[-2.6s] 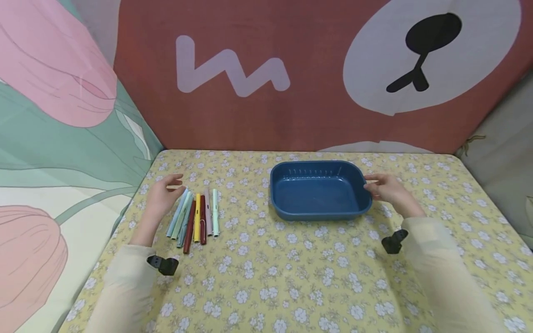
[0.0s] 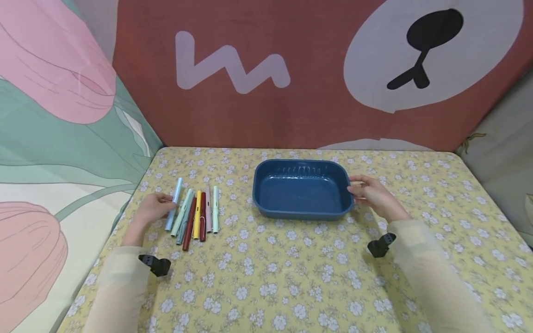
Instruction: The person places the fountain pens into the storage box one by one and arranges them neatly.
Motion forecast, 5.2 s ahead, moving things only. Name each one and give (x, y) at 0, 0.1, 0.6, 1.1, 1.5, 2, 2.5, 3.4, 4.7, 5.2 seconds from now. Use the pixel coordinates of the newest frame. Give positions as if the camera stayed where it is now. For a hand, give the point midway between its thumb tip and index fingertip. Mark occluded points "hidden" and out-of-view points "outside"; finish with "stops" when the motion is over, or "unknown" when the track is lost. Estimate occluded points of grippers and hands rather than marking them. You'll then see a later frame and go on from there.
dark blue storage box: (303, 189) (302, 189) (298, 189) (290, 189) (283, 188) (277, 189) stops
light blue fountain pen: (175, 204) (174, 199) (197, 183) (235, 178) (257, 176) (282, 179) (295, 182) (304, 191) stops
left hand: (176, 203) (176, 199) (200, 181) (238, 176) (260, 174) (285, 179) (299, 183) (308, 194) (305, 198) (303, 197)
right hand: (349, 182) (348, 182) (345, 183) (339, 183) (332, 183) (326, 184) stops

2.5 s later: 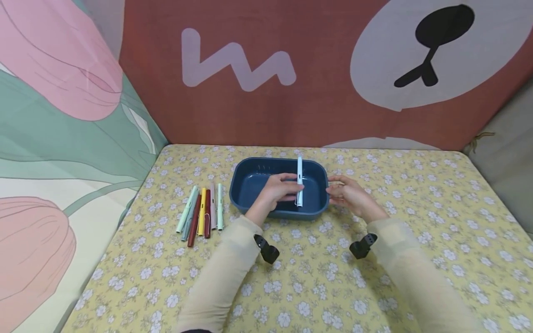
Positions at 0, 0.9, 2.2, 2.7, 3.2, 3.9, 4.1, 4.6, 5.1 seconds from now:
light blue fountain pen: (300, 180) (308, 189) (307, 192) stops
left hand: (304, 181) (313, 193) (310, 197) (308, 196) (307, 194) (304, 193) (302, 189) (288, 170) (255, 159)

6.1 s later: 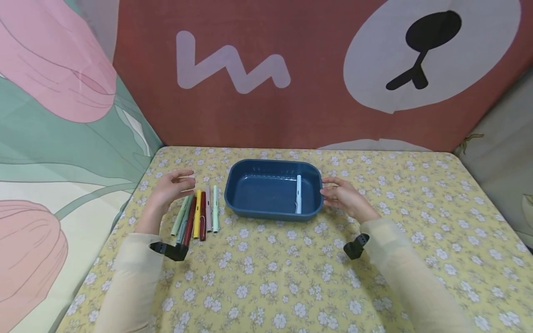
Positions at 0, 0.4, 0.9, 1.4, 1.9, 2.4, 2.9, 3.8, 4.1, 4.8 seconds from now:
pale green fountain pen: (181, 214) (181, 214) (181, 214) (181, 214) (182, 212) (180, 209) (185, 196) (222, 186) (234, 186) (257, 181)
left hand: (196, 176) (188, 186) (182, 200) (184, 205) (186, 206) (183, 203) (187, 190) (223, 180) (235, 180) (260, 174)

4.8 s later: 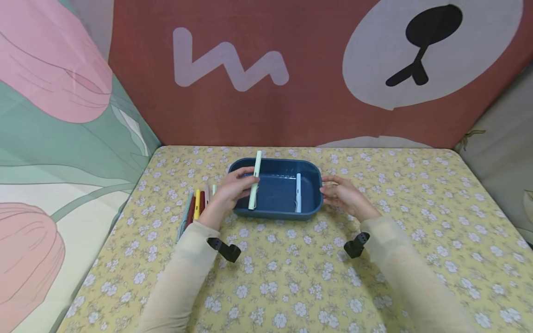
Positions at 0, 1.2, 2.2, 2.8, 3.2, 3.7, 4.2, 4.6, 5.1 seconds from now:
pale green fountain pen: (256, 180) (280, 176) (289, 185) (292, 190) stops
left hand: (259, 173) (283, 170) (292, 180) (294, 186) (296, 188) stops

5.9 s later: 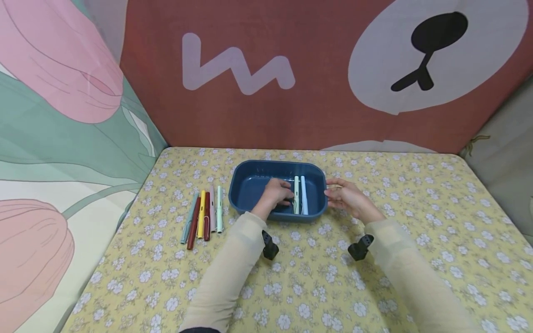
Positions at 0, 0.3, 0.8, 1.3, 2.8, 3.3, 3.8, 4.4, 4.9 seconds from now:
left hand: (295, 190) (292, 183) (274, 168) (245, 162) (193, 192) (190, 202) (190, 206) (194, 207) (194, 209)

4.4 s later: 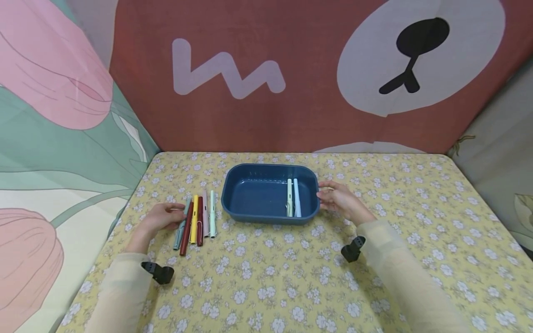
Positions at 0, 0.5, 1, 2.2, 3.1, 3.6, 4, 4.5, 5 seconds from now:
gray-teal fountain pen: (182, 225) (181, 224) (179, 220) (214, 191) (253, 186) (261, 185) (269, 188) (277, 189) (280, 192)
left hand: (187, 212) (187, 213) (183, 210) (214, 179) (253, 174) (261, 175) (271, 178) (278, 180) (283, 183)

